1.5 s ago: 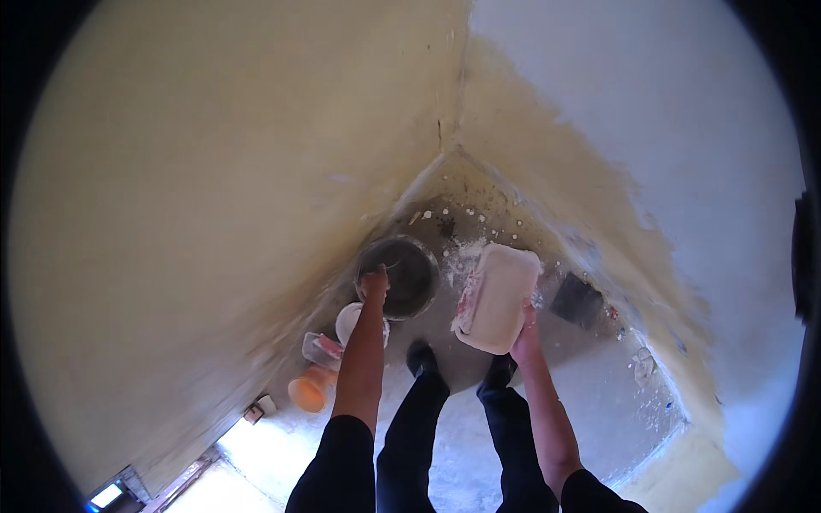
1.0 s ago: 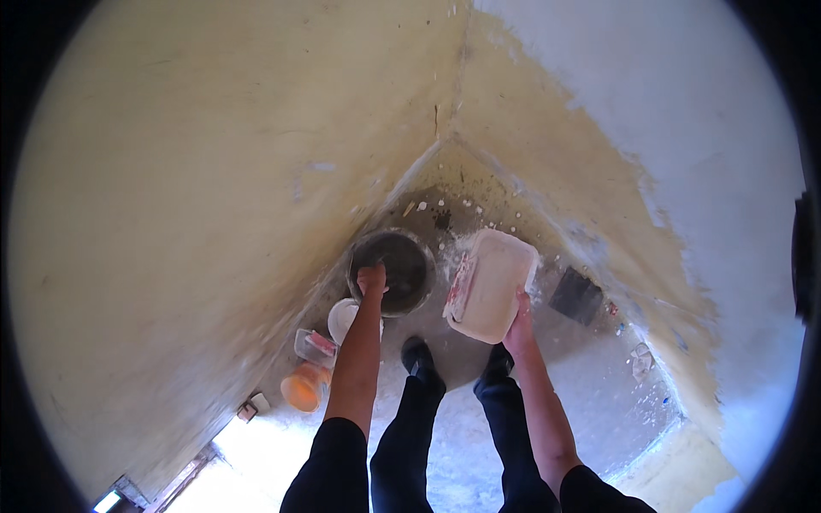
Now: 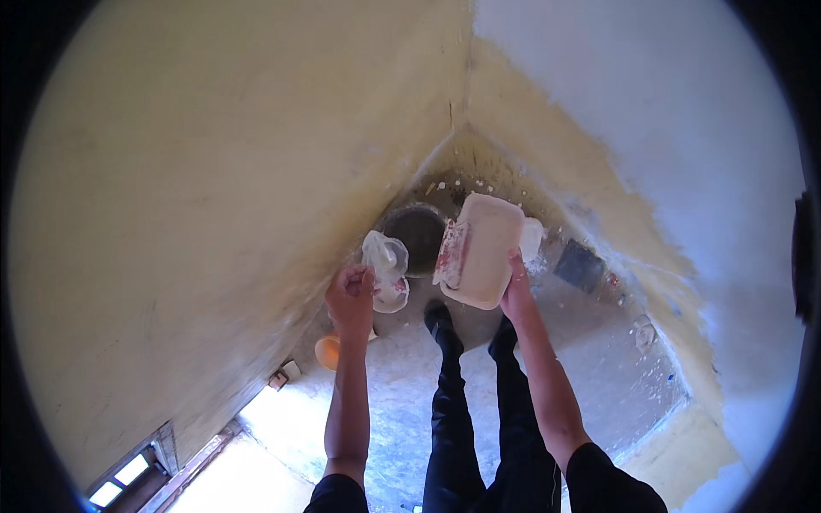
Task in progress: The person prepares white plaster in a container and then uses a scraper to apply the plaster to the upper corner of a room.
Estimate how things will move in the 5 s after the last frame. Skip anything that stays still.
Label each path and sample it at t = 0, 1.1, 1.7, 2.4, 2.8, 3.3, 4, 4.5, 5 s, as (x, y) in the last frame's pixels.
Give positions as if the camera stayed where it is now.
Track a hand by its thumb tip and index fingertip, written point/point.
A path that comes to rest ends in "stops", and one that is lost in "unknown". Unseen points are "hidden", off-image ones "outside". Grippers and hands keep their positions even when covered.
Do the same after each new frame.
rectangular plaster container: (485, 251) (482, 241) (486, 240) (490, 242) (492, 242) (496, 243) (499, 241) (501, 242) (518, 248)
clear plastic cup: (384, 255) (429, 256) (437, 257) (440, 258) (446, 260) (443, 261) (441, 258) (433, 254) (425, 231)
plaster-covered red scraper: (450, 254) (444, 232) (448, 231) (453, 236) (455, 236) (460, 238) (463, 239) (465, 244) (483, 248)
left hand: (370, 271)/(367, 268) (425, 301)/(417, 297) (429, 305)/(421, 305) (433, 305)/(425, 305) (437, 306)/(431, 308) (439, 306)/(431, 307) (434, 300)/(426, 301) (423, 286)/(416, 286) (418, 243)/(415, 240)
right hand: (513, 251)/(500, 239) (513, 239)/(496, 224) (518, 238)/(498, 225) (523, 240)/(500, 227) (521, 242)/(503, 228) (525, 243)/(508, 229) (529, 241)/(511, 228) (531, 242)/(511, 230) (549, 248)/(529, 236)

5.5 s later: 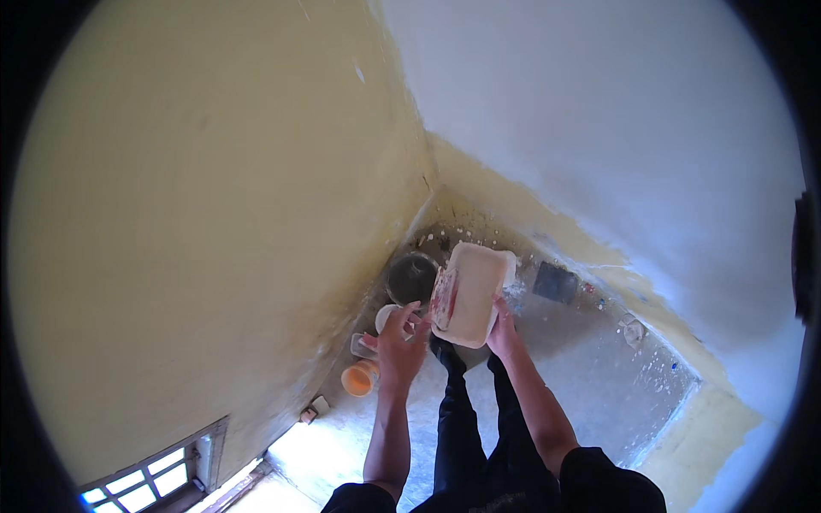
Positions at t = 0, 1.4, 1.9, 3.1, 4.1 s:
rectangular plaster container: (471, 295) (538, 284) (521, 299) (586, 307) (584, 310)
plaster-covered red scraper: (444, 298) (563, 313) (504, 270) (624, 328) (623, 336)
left hand: (423, 316)/(418, 306) (551, 331)/(544, 326) (499, 294)/(496, 283) (613, 347)/(604, 342) (607, 361)/(603, 351)
right hand: (497, 296)/(483, 285) (574, 292)/(547, 273) (545, 316)/(539, 286) (627, 311)/(596, 289) (616, 322)/(599, 297)

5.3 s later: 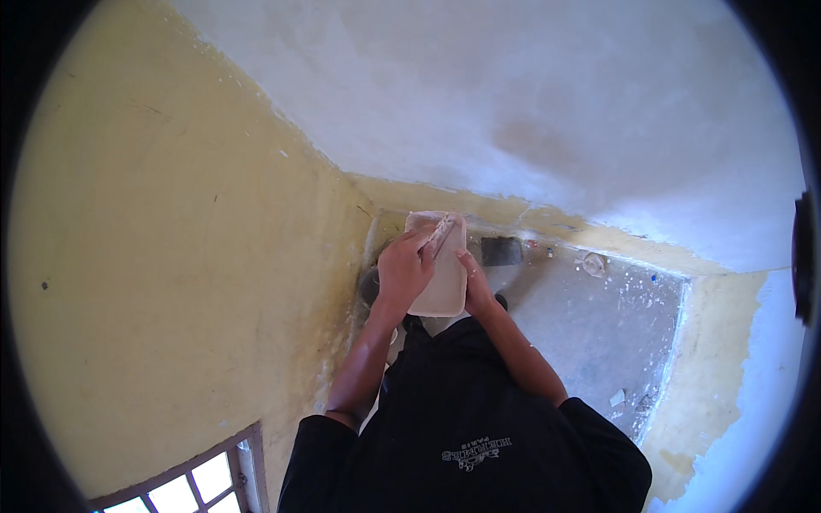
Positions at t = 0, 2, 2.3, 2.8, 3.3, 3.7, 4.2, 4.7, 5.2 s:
plaster-covered red scraper: (439, 236) (434, 233) (450, 254) (441, 251) (432, 248) (423, 240) (445, 254) (428, 256) (444, 252)
left hand: (431, 244)/(429, 243) (427, 251)/(424, 249) (437, 266)/(436, 262) (433, 262)/(429, 263) (422, 259)/(418, 262) (421, 254)/(417, 256) (440, 263)/(437, 261) (420, 260)/(417, 263) (442, 264)/(436, 269)

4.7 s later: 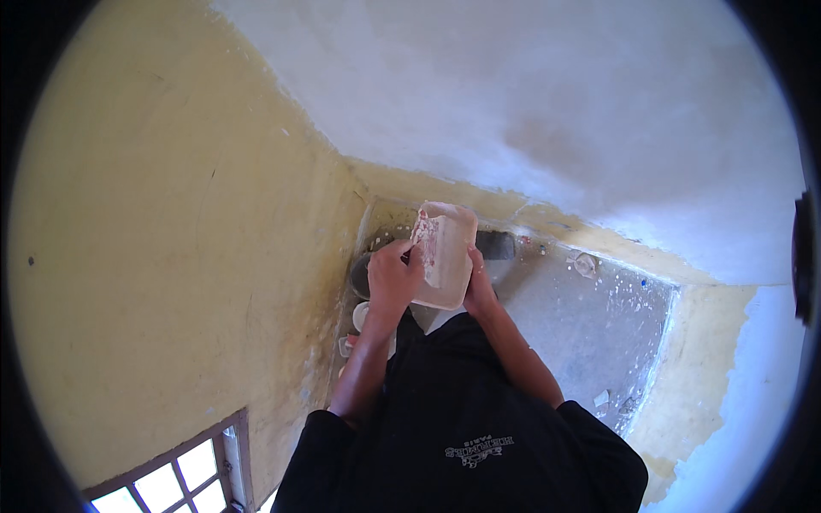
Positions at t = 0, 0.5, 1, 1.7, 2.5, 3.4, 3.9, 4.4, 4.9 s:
plaster-covered red scraper: (427, 245) (443, 242) (413, 227) (436, 245) (426, 244) (439, 249) (446, 242) (433, 240) (418, 236)
left hand: (419, 249)/(415, 251) (440, 254)/(434, 259) (410, 247)/(405, 250) (429, 255)/(424, 256) (422, 260)/(416, 263) (436, 262)/(431, 267) (438, 256)/(432, 260) (429, 258)/(424, 259) (419, 257)/(413, 259)

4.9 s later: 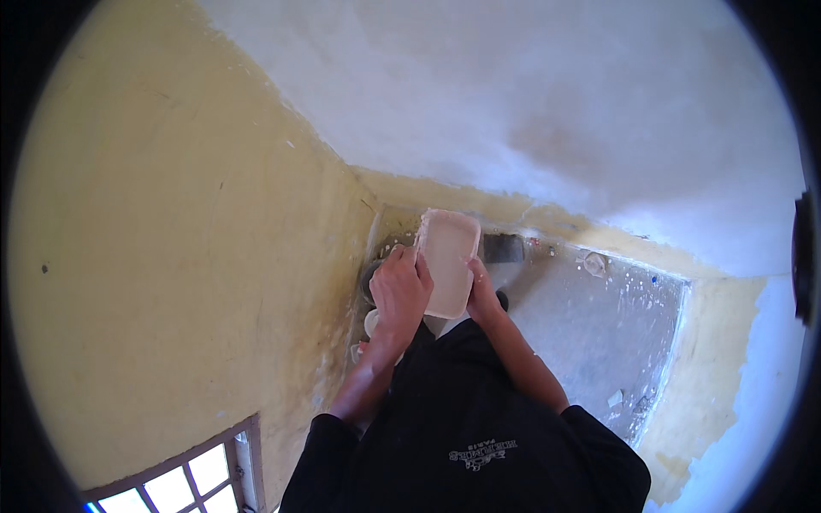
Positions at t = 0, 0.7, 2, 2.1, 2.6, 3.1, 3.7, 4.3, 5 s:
plaster-covered red scraper: (421, 237) (448, 250) (456, 256) (455, 253) (441, 247) (458, 262) (446, 256) (428, 237) (456, 244)
left hand: (423, 258)/(417, 260) (442, 261)/(436, 264) (450, 265)/(445, 266) (453, 265)/(448, 266) (438, 263)/(432, 267) (454, 277)/(449, 278) (437, 271)/(433, 274) (427, 262)/(423, 264) (451, 257)/(445, 260)

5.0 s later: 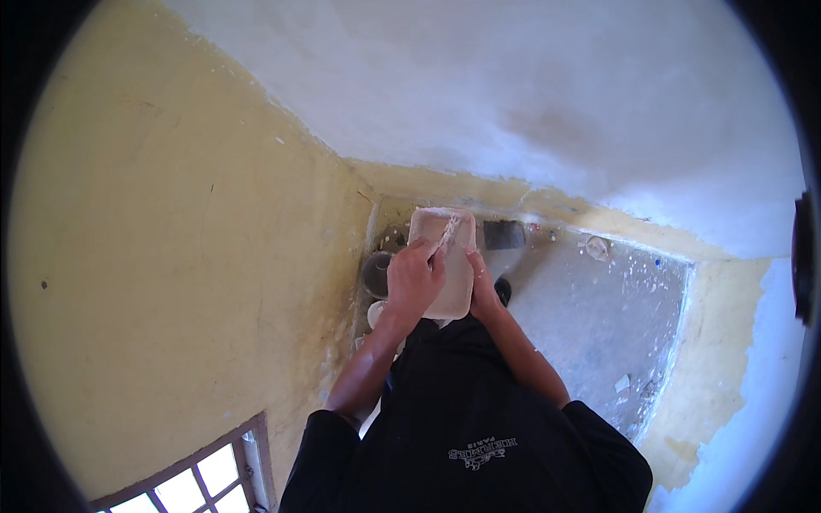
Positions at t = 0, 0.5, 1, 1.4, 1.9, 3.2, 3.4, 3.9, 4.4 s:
rectangular plaster container: (444, 263) (445, 256) (445, 249) (448, 250) (450, 251) (474, 241) (482, 238) (465, 244) (470, 227)
plaster-covered red scraper: (446, 236) (439, 249) (440, 247) (443, 245) (431, 244) (403, 254) (397, 255) (434, 212) (433, 238)
left hand: (441, 250)/(435, 253) (430, 258)/(425, 263) (436, 275)/(434, 267) (442, 273)/(440, 260) (408, 239)/(405, 242) (385, 234)/(379, 250) (379, 234)/(374, 251) (427, 187)/(413, 191) (431, 214)/(416, 217)
right hand: (466, 251)/(453, 245) (470, 245)/(451, 240) (472, 242)/(452, 238) (474, 244)/(451, 238) (477, 241)/(453, 237) (501, 222)/(473, 225) (511, 221)/(481, 224) (493, 227)/(478, 229) (498, 216)/(481, 218)

